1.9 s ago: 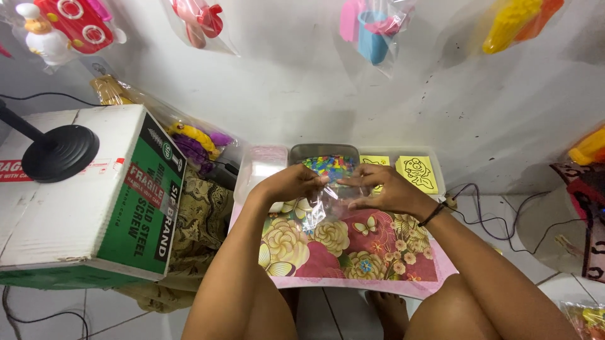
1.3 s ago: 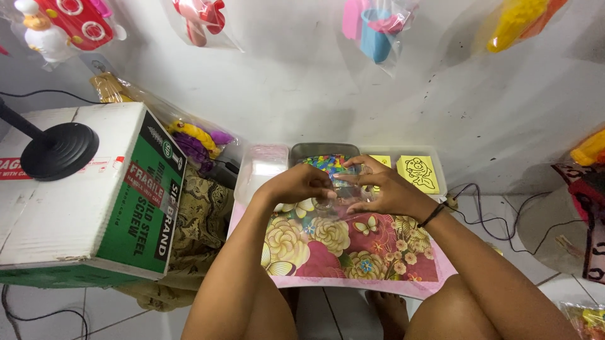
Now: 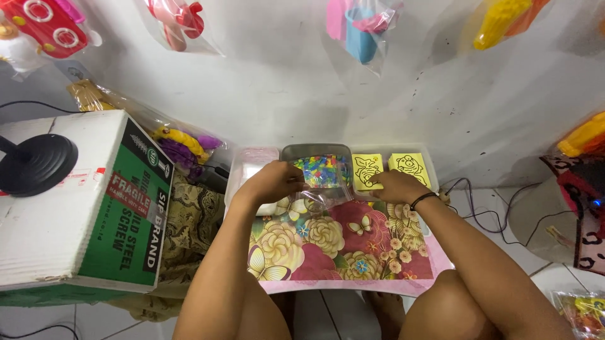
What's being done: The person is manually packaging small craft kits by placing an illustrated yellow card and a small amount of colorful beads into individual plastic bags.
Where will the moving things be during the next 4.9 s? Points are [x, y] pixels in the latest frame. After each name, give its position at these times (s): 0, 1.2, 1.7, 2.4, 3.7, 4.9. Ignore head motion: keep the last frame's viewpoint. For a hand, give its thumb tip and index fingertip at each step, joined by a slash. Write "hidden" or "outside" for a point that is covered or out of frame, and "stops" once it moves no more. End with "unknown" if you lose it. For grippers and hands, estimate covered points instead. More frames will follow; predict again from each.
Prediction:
yellow card with fish drawing: [368, 171] [363, 170] [380, 138] [359, 166] [349, 189] [347, 181]
left hand: [304, 186]/[295, 191] [300, 190]/[297, 190] [302, 183]/[291, 185] [306, 177]/[298, 183] [306, 185]/[308, 182] [308, 188]/[316, 184]
right hand: [374, 193]/[372, 183] [376, 162]/[373, 157] [390, 150]/[405, 117] [378, 168]/[378, 146] [364, 189]/[351, 167] [361, 178]/[354, 173]

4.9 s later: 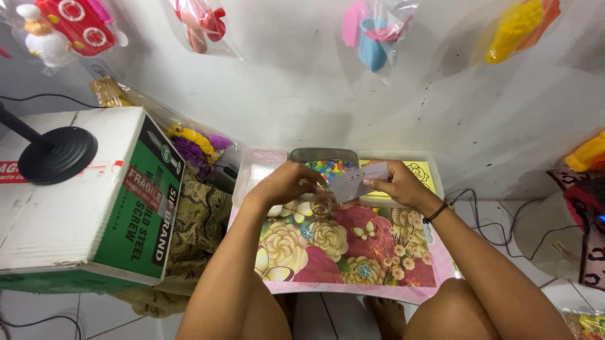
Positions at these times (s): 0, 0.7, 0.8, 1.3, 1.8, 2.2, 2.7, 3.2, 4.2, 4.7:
yellow card with fish drawing: [359, 182] [360, 179] [360, 182] [352, 169] [373, 158] [369, 176] [364, 187] [356, 197] [349, 183] [355, 180]
left hand: [316, 191]/[323, 188] [322, 172]/[319, 174] [324, 184]/[325, 177] [322, 182]/[320, 172] [313, 185]/[313, 176] [314, 185]/[315, 176] [315, 183]/[316, 177] [322, 187]/[323, 184] [321, 186]/[319, 179] [318, 184]/[317, 180]
right hand: [368, 184]/[362, 179] [368, 187]/[364, 183] [366, 189]/[362, 186] [372, 176]/[367, 155] [386, 153]/[386, 143] [378, 164]/[374, 152] [367, 176]/[363, 168] [356, 185]/[352, 177] [367, 170]/[373, 181] [374, 165]/[376, 173]

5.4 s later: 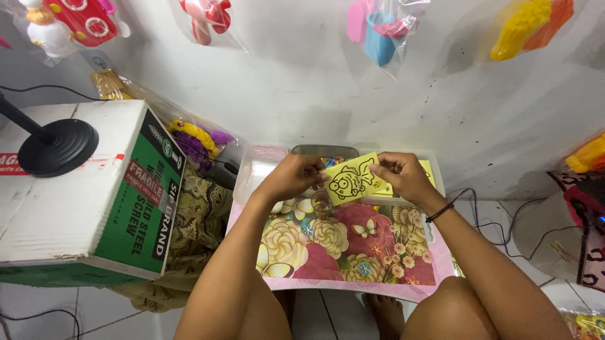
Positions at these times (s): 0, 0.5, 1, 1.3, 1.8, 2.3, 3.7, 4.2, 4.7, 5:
clear plastic bag: [324, 191] [343, 189] [348, 184] [354, 182] [357, 186] [362, 187] [333, 204] [326, 207] [327, 205] [340, 191]
yellow card with fish drawing: [352, 179] [337, 194] [341, 194] [338, 193] [329, 193] [327, 198] [308, 175] [313, 179] [314, 179] [315, 174]
left hand: [322, 182]/[322, 176] [330, 185]/[330, 181] [332, 189]/[331, 181] [328, 189]/[328, 182] [331, 191]/[328, 182] [321, 196]/[328, 183] [296, 177]/[301, 160] [300, 184]/[306, 169] [301, 182]/[306, 168] [301, 178]/[304, 165]
right hand: [374, 165]/[377, 175] [357, 183]/[364, 190] [357, 186]/[369, 186] [357, 185]/[368, 185] [352, 193]/[362, 193] [353, 201]/[356, 198] [343, 208]/[339, 203] [337, 213]/[335, 212] [330, 208]/[329, 207] [349, 191]/[354, 191]

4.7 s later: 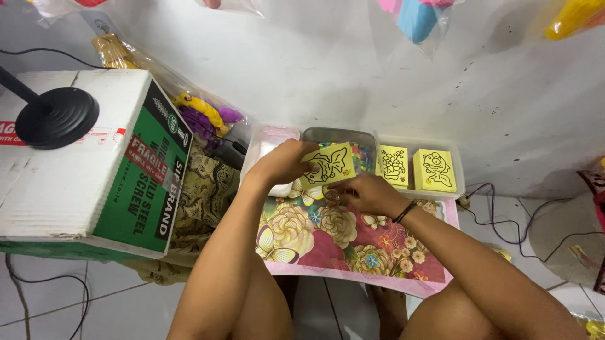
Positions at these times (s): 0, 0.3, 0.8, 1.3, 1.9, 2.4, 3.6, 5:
clear plastic bag: [338, 194] [353, 179] [350, 190] [348, 192] stops
right hand: [342, 197]/[340, 196] [362, 180]/[367, 180] [365, 199]/[367, 197] [365, 200]/[365, 197] [363, 198]/[364, 195] [370, 201]/[371, 198] [365, 210]/[366, 207] [366, 208]/[365, 207]

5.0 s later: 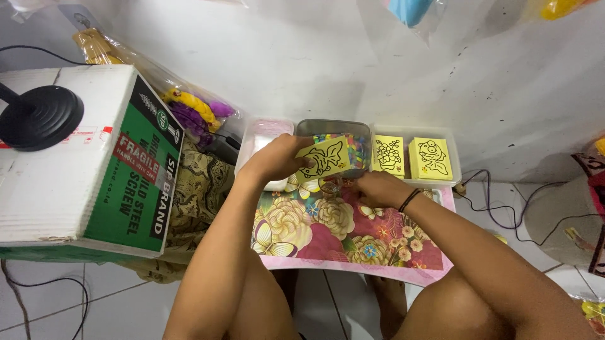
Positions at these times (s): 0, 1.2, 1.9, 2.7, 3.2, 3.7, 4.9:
clear plastic bag: [343, 187] [342, 187] [382, 157] [380, 148] [379, 160] [375, 157] [345, 142]
yellow card with fish drawing: [322, 159] [320, 159] [327, 166] [339, 180] [344, 183] [345, 183] [344, 165]
left hand: [308, 163]/[316, 147] [307, 164]/[315, 147] [312, 171]/[319, 156] [319, 183]/[327, 172] [324, 185]/[334, 174] [323, 188]/[333, 174] [334, 169]/[333, 164]
right hand: [363, 200]/[362, 199] [360, 202]/[360, 200] [388, 150]/[386, 147] [382, 163]/[382, 157] [369, 177]/[370, 170] [381, 166]/[376, 160] [366, 160]/[367, 160]

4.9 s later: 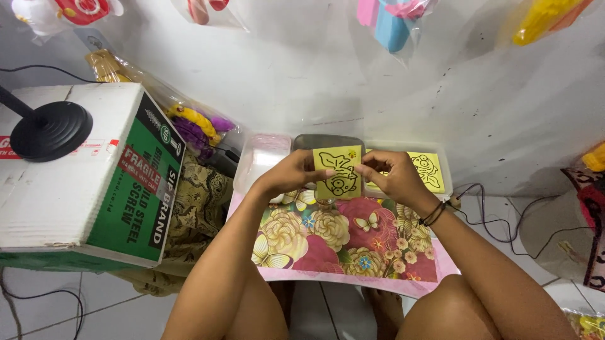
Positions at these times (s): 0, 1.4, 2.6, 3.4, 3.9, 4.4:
clear plastic bag: [338, 151] [346, 127] [349, 123] [380, 108] [343, 103] [334, 108]
yellow card with fish drawing: [337, 173] [343, 155] [345, 157] [360, 139] [332, 125] [310, 128]
left hand: [328, 176]/[328, 172] [346, 181]/[338, 150] [351, 189]/[342, 143] [350, 152]/[351, 157] [325, 136]/[325, 137] [300, 141]/[299, 138]
right hand: [358, 167]/[359, 168] [355, 175]/[353, 146] [361, 162]/[362, 143] [370, 153]/[380, 138] [373, 158]/[373, 151] [353, 184]/[348, 183]

